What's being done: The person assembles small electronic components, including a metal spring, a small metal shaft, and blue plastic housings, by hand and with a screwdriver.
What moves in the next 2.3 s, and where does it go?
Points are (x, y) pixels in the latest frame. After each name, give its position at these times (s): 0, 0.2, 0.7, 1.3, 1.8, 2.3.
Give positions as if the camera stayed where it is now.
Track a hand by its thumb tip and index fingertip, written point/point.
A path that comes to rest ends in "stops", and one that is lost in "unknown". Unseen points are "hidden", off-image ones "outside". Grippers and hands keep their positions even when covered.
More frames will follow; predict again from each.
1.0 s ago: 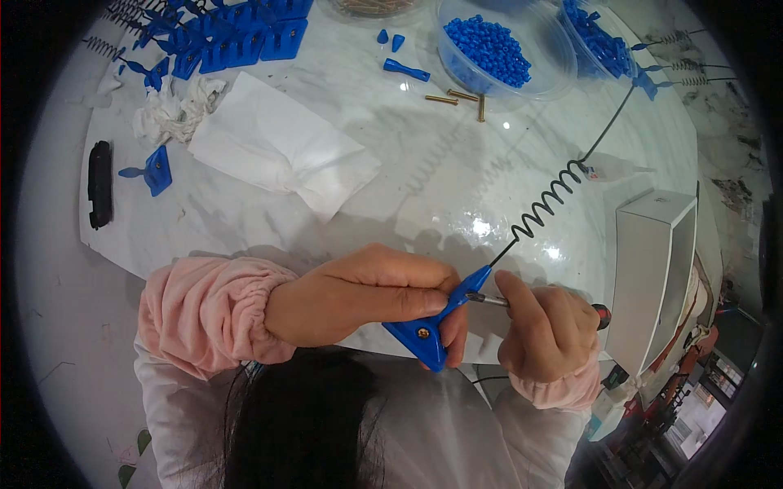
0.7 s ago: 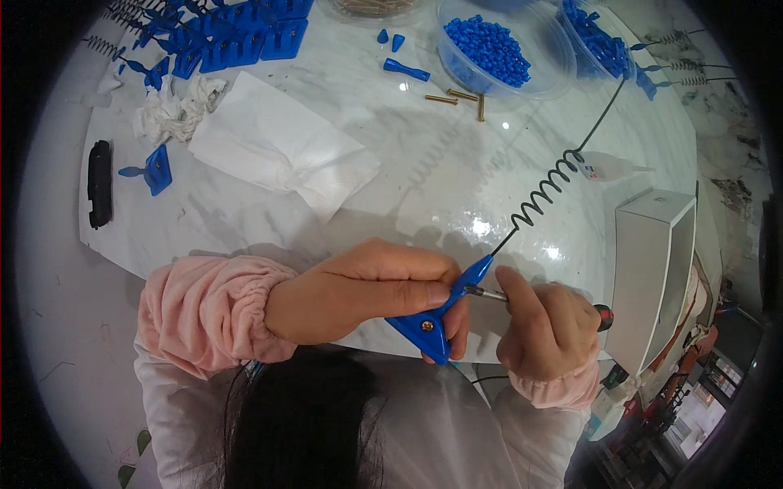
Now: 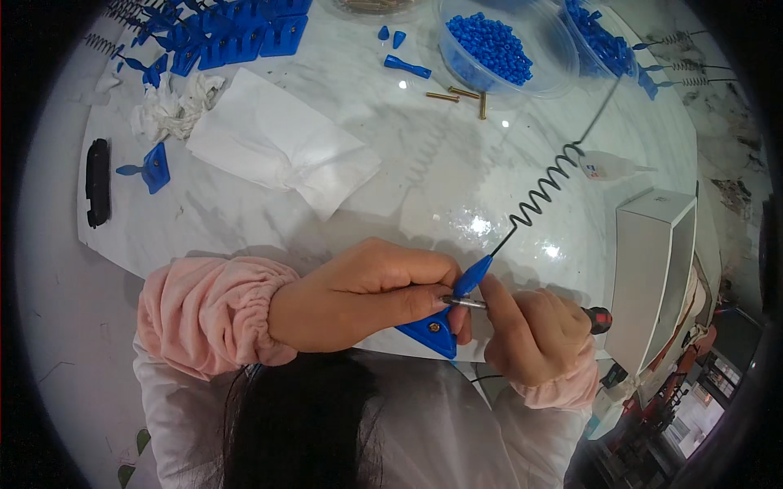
blue plastic base with coiled spring antenna: (477, 270) (478, 270) (481, 263) (472, 264) (504, 283) (521, 294)
screwdriver with red and black handle: (533, 312) (535, 311) (544, 302) (571, 228) (562, 203) (561, 203)
left hand: (451, 298)/(449, 328) (454, 298)/(452, 329) (457, 292)/(459, 323) (451, 312)/(459, 314) (465, 323)/(457, 317) (482, 330)/(471, 312)
right hand: (512, 314)/(497, 270) (511, 310)/(498, 269) (514, 311)/(499, 270) (573, 230)/(564, 200) (555, 195)/(557, 175) (552, 206)/(554, 167)

